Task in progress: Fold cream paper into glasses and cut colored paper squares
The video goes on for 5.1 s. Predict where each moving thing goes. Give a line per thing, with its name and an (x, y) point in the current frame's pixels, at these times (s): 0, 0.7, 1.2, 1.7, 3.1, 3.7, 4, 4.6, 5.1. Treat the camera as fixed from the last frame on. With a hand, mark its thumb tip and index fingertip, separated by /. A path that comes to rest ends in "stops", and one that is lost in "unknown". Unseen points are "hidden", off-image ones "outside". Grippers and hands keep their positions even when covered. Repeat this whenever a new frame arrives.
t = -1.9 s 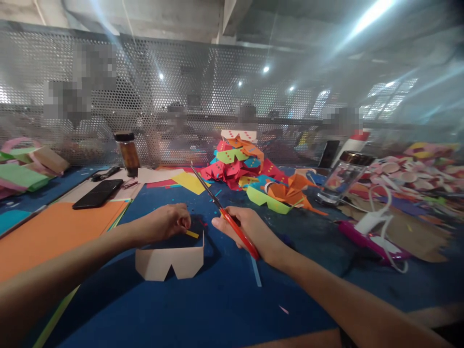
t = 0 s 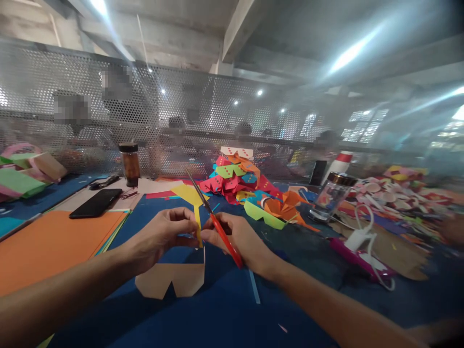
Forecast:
red and yellow handled scissors: (213, 218) (212, 225) (211, 229) (220, 222) (222, 227) (221, 237) stops
narrow yellow paper strip: (198, 225) (201, 233) (202, 236) (195, 220) (203, 228) (193, 212) stops
left hand: (203, 225)/(195, 225) (205, 233)/(199, 233) (206, 234)/(200, 235) (197, 217)/(191, 220) (205, 226)/(201, 230) (191, 207)/(185, 214) (190, 206)/(183, 214) (191, 209)/(189, 216) (191, 209)/(190, 216)
right hand: (200, 237)/(207, 232) (199, 243)/(207, 241) (199, 249)/(207, 244) (211, 235)/(220, 241) (212, 247)/(219, 245) (213, 249)/(227, 253) (214, 252)/(230, 256) (213, 250)/(230, 256) (213, 248)/(231, 255)

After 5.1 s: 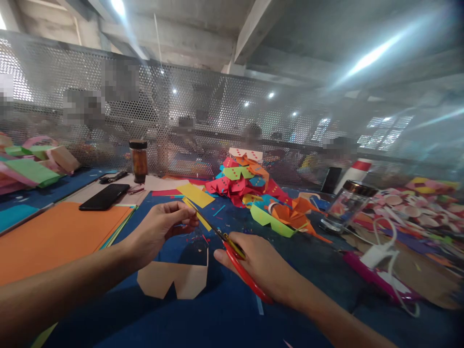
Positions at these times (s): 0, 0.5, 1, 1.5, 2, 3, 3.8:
right hand: (217, 252)/(235, 261) (216, 251)/(235, 257) (217, 250)/(235, 256) (219, 249)/(235, 254) (221, 247)/(234, 253) (219, 249)/(233, 251) (219, 248)/(233, 254)

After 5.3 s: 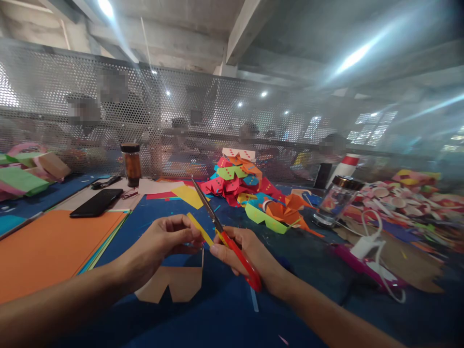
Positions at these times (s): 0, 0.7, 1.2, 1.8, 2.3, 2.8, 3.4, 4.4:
narrow yellow paper strip: (200, 229) (191, 218) (186, 214) stops
left hand: (204, 231)/(198, 237) (195, 218)/(192, 225) (191, 212)/(190, 220) (190, 213)/(190, 221) (191, 214)/(189, 222) (191, 215)/(189, 222) (189, 214)/(189, 221) (188, 215)/(190, 218)
right hand: (208, 248)/(216, 250) (213, 250)/(227, 254) (214, 253)/(229, 257) (220, 246)/(230, 247) (222, 243)/(232, 244) (222, 241)/(231, 245) (216, 247)/(227, 244) (219, 245)/(229, 245)

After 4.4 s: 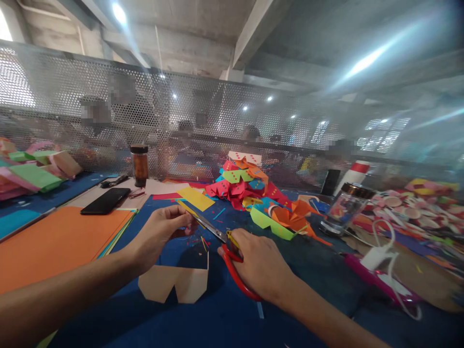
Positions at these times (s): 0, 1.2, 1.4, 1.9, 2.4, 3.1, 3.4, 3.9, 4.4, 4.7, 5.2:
red and yellow handled scissors: (226, 242) (227, 240) (227, 239) (227, 241) (227, 239) (231, 233) (233, 231) (231, 236) (236, 232) (236, 231) (237, 228)
narrow yellow paper strip: (192, 215) (194, 215) (194, 215) (193, 215) (194, 215) (200, 226) (210, 252) (217, 280) (219, 271) (215, 271) (211, 278)
left hand: (196, 217)/(197, 220) (197, 216)/(194, 223) (197, 215)/(196, 221) (197, 216)/(196, 220) (197, 216)/(195, 220) (204, 225)/(201, 231) (218, 250)/(207, 258) (224, 289)/(213, 285) (224, 273)/(218, 274) (225, 271)/(215, 275) (221, 276)/(212, 277)
right hand: (224, 248)/(235, 249) (233, 248)/(238, 247) (231, 246)/(238, 248) (228, 246)/(237, 251) (227, 244)/(236, 248) (217, 245)/(228, 253) (213, 247)/(222, 255) (213, 260)/(222, 259) (218, 252)/(224, 254) stops

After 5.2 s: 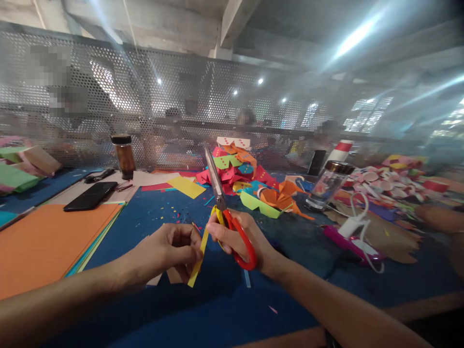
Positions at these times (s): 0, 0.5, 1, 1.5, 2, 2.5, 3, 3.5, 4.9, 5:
red and yellow handled scissors: (223, 210) (221, 211) (225, 209) (218, 220) (218, 214) (216, 218) (226, 210) (219, 221) (209, 241) (209, 241)
narrow yellow paper strip: (199, 257) (190, 244) (192, 219) (165, 213) (188, 215) (199, 239) (195, 227) (151, 218) (157, 233) (157, 233)
left hand: (208, 255)/(200, 257) (207, 234)/(200, 242) (197, 218)/(193, 223) (183, 198)/(180, 206) (194, 212)/(189, 220) (210, 239)/(202, 243) (198, 228)/(192, 233) (164, 207)/(158, 217) (169, 221)/(167, 226) (169, 221)/(167, 226)
right hand: (208, 232)/(212, 234) (205, 232)/(206, 230) (212, 225)/(218, 225) (215, 226)/(223, 226) (207, 230)/(217, 230) (203, 240)/(208, 238) (210, 228)/(220, 232) (214, 228)/(227, 229) (204, 246)/(214, 245) (204, 246)/(214, 245)

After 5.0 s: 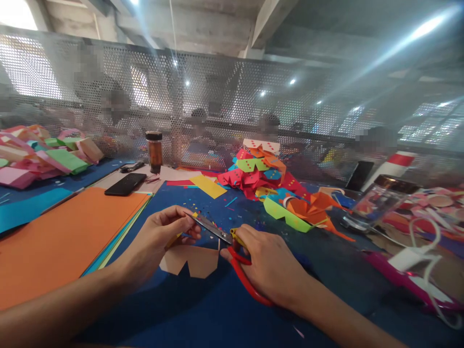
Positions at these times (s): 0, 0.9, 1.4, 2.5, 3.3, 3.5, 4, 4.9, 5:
narrow yellow paper strip: (185, 227) (184, 230) (184, 230) (188, 224) (188, 221) (188, 221) (192, 219) stops

